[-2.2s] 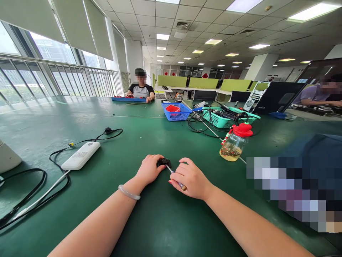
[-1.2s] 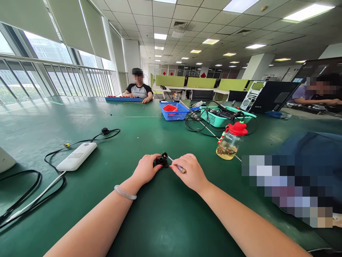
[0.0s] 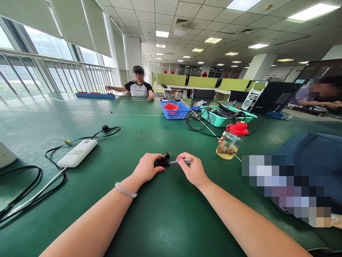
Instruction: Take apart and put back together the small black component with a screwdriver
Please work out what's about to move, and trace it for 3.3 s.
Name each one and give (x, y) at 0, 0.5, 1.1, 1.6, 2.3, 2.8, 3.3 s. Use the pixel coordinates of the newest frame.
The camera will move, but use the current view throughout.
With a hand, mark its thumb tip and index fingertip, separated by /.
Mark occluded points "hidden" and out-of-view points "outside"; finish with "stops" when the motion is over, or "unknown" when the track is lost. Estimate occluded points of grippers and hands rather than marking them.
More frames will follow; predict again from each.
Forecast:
small screwdriver: (181, 161) (176, 167) (178, 162) (185, 157) (182, 155) (180, 157) (186, 156)
left hand: (163, 168)/(164, 158) (164, 167)/(164, 158) (164, 167)/(164, 158) (158, 154)/(159, 148) (160, 159)/(160, 155) (161, 161)/(163, 153) (167, 165)/(168, 159)
right hand: (178, 157)/(178, 163) (173, 167)/(173, 172) (177, 161)/(175, 165) (184, 156)/(181, 159) (180, 155)/(178, 157) (178, 157)/(176, 160) (187, 152)/(184, 157)

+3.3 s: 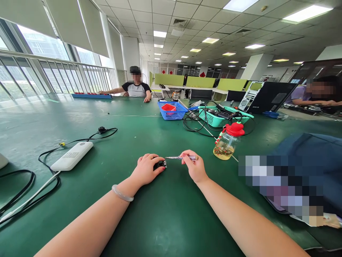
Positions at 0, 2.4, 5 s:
small black component: (161, 164) (72, 195) (67, 199)
left hand: (164, 167)/(165, 160) (68, 187)/(72, 183) (60, 199)/(72, 181)

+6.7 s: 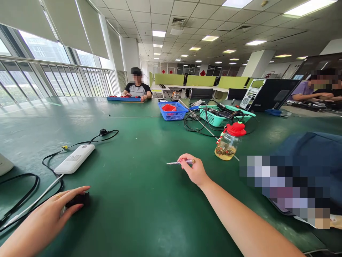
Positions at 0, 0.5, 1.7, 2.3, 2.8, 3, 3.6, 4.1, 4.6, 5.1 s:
small black component: (80, 199) (158, 164) (160, 164) stops
small screwdriver: (182, 162) (170, 167) (169, 183) (170, 181) (170, 180) (171, 180) (172, 182) stops
left hand: (80, 199)/(89, 187) (157, 166)/(164, 159) (158, 166)/(164, 160) (159, 166)/(164, 158) stops
right hand: (181, 159)/(179, 164) (168, 168)/(165, 169) (164, 184)/(166, 187) (165, 180)/(167, 184) (166, 179)/(167, 183) (166, 179)/(168, 182) (167, 180)/(168, 185) (166, 180)/(167, 184) (167, 179)/(167, 184) (165, 182)/(168, 186)

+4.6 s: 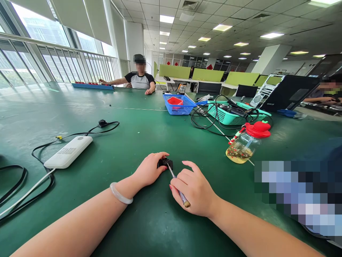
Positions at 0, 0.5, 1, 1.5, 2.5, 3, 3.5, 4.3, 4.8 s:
small screwdriver: (178, 186) (176, 188) (176, 186) (178, 186) (181, 180) (192, 162) (182, 178) (178, 182) (178, 182)
right hand: (174, 184)/(174, 189) (171, 187)/(175, 191) (172, 186)/(173, 190) (173, 184)/(175, 189) (177, 176)/(176, 181) (193, 155)/(190, 165) (178, 177)/(176, 183) (174, 182)/(172, 187) (174, 183)/(172, 187)

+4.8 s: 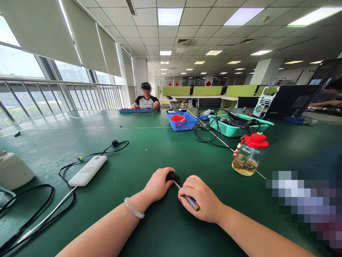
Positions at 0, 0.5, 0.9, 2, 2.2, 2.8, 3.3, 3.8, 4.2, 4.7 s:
small screwdriver: (186, 195) (185, 198) (185, 198) (187, 196) (188, 197) (187, 196) (187, 194) (188, 189) (190, 184) (195, 173)
right hand: (182, 196)/(181, 200) (181, 200)/(180, 202) (180, 199)/(180, 202) (184, 194)/(182, 199) (184, 195)/(182, 200) (184, 194)/(182, 199) (183, 190)/(181, 196) (185, 186)/(183, 191) (185, 182)/(184, 186) (193, 171)/(190, 175)

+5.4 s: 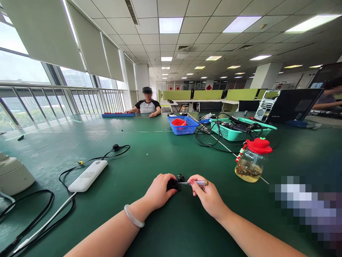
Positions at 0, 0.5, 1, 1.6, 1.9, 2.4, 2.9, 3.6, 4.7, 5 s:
left hand: (175, 191)/(176, 182) (175, 191)/(176, 182) (175, 191)/(176, 182) (175, 191)/(176, 181) (174, 191)/(176, 181) (175, 191)/(176, 181) (176, 191)/(177, 179) (166, 177)/(170, 169) (177, 189)/(176, 186) (179, 191)/(179, 179)
right hand: (191, 180)/(188, 186) (190, 182)/(188, 188) (190, 181)/(189, 189) (191, 182)/(190, 191) (191, 183)/(190, 191) (191, 182)/(190, 190) (191, 184)/(187, 188) (194, 180)/(190, 174) (190, 181)/(186, 183) (194, 178)/(190, 185)

